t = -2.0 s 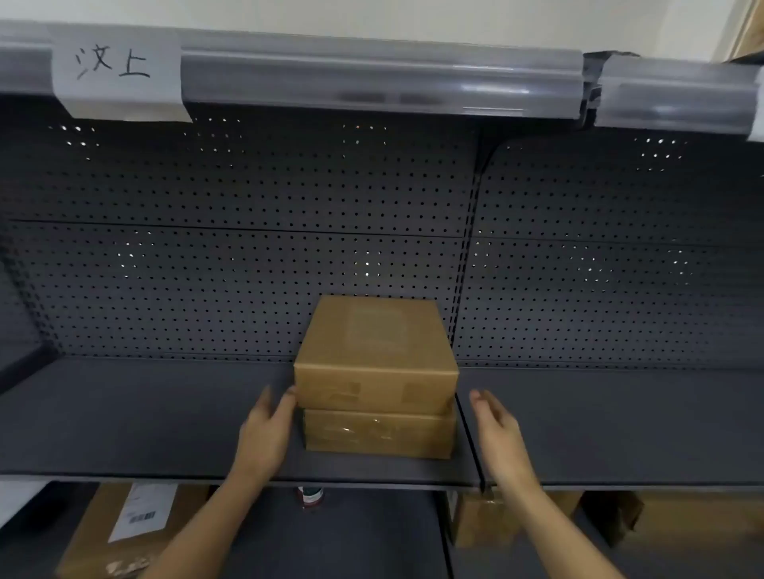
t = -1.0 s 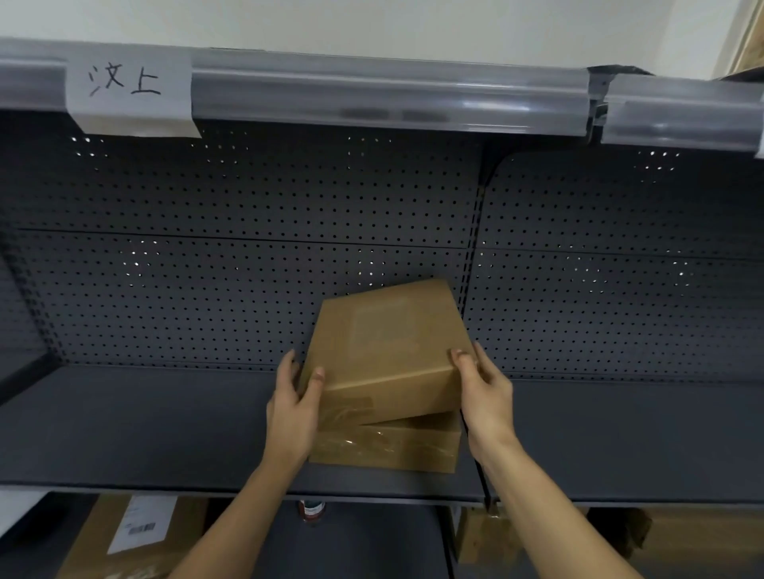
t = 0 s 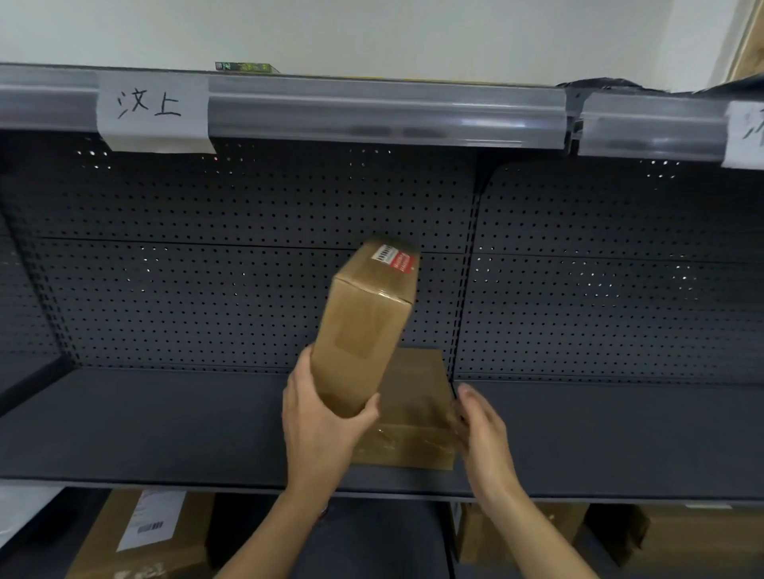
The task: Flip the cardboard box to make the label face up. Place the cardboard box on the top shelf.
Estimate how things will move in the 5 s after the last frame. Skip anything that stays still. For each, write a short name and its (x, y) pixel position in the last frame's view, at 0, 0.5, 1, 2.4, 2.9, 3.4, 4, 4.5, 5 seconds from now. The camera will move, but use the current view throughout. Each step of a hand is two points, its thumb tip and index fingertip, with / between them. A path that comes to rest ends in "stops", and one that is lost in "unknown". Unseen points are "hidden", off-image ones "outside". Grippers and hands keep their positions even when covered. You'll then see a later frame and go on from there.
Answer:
cardboard box labeled 济宁: (364, 326) (362, 356) (399, 359) (606, 349) outside (745, 41) (648, 83) (641, 90) (645, 82)
left hand: (380, 396)/(314, 341) (366, 387)/(327, 380) (300, 391)/(274, 363) (488, 426)/(441, 339) (730, 225)/(650, 145) outside outside/(627, 48) (647, 8)/(597, 57) (655, 27)/(630, 21)
right hand: (457, 386)/(454, 380) (430, 414)/(407, 410) (476, 392)/(482, 367) outside outside outside outside outside (714, 67)/(702, 44)

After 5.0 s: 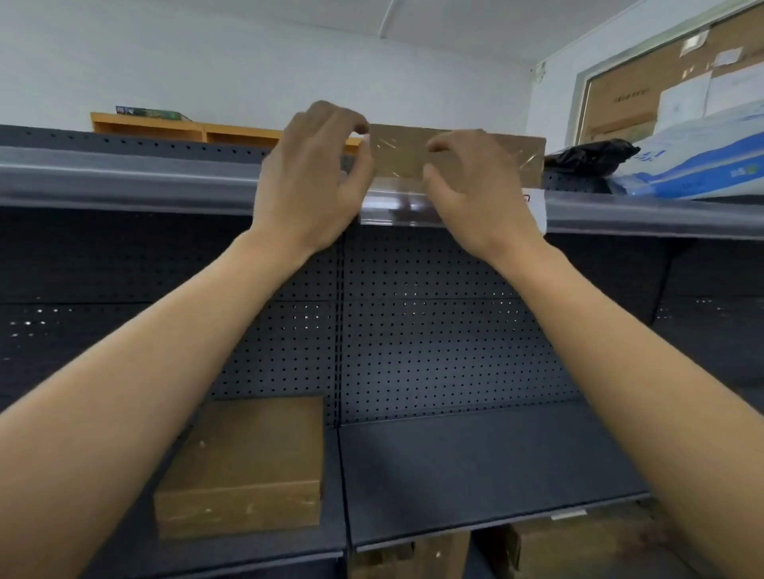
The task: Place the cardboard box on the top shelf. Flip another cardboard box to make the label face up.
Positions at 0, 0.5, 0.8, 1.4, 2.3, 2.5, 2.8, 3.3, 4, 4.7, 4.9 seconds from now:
cardboard box labeled 汶上: (245, 466) (245, 466) (245, 466) (242, 467) (230, 433) (229, 404) (250, 405) (256, 402) (255, 429) (203, 433) (175, 435)
left hand: (365, 137)/(363, 128) (242, 412)/(251, 393) (197, 500)/(199, 474) (207, 512)/(177, 472) (191, 514)/(138, 457) (213, 488)/(152, 456) (240, 485)/(207, 478) (247, 487)/(248, 489) (161, 476)/(161, 441) (94, 498)/(90, 464) (42, 523)/(33, 482)
right hand: (429, 165)/(429, 146) (319, 400)/(314, 372) (293, 487)/(303, 459) (291, 484)/(322, 463) (292, 460)/(322, 421) (287, 476)/(312, 441) (283, 483)/(305, 471) (297, 462)/(288, 450) (316, 447)/(348, 418) (271, 482)/(295, 427) (251, 484)/(282, 431)

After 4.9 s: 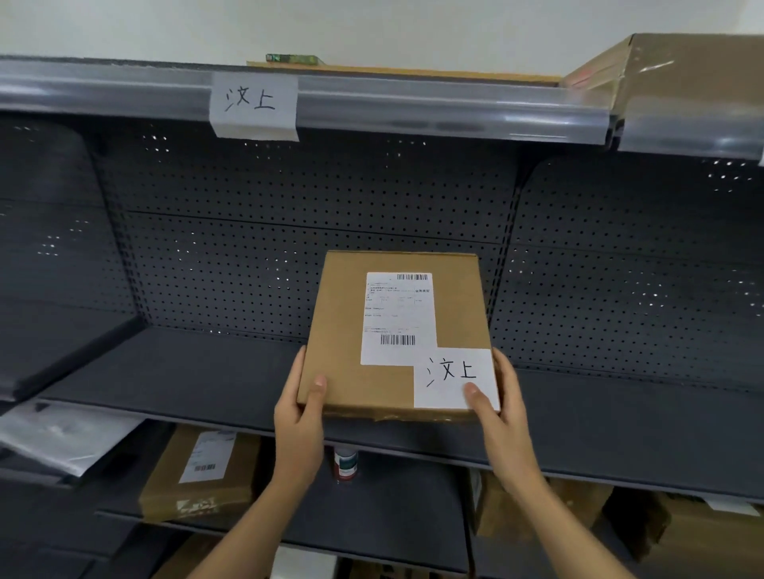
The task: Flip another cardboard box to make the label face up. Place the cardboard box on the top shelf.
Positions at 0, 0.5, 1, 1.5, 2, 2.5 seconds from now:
cardboard box labeled 汶上: (400, 334) (311, 316) (244, 196) (258, 10) (273, 29) (287, 56)
left hand: (319, 376)/(305, 348) (201, 395)/(180, 352) (74, 304)/(62, 250) outside/(140, 7) outside outside/(176, 5)
right hand: (465, 385)/(484, 349) (397, 391)/(420, 334) (366, 291)/(411, 213) outside outside (324, 4)/(348, 38)

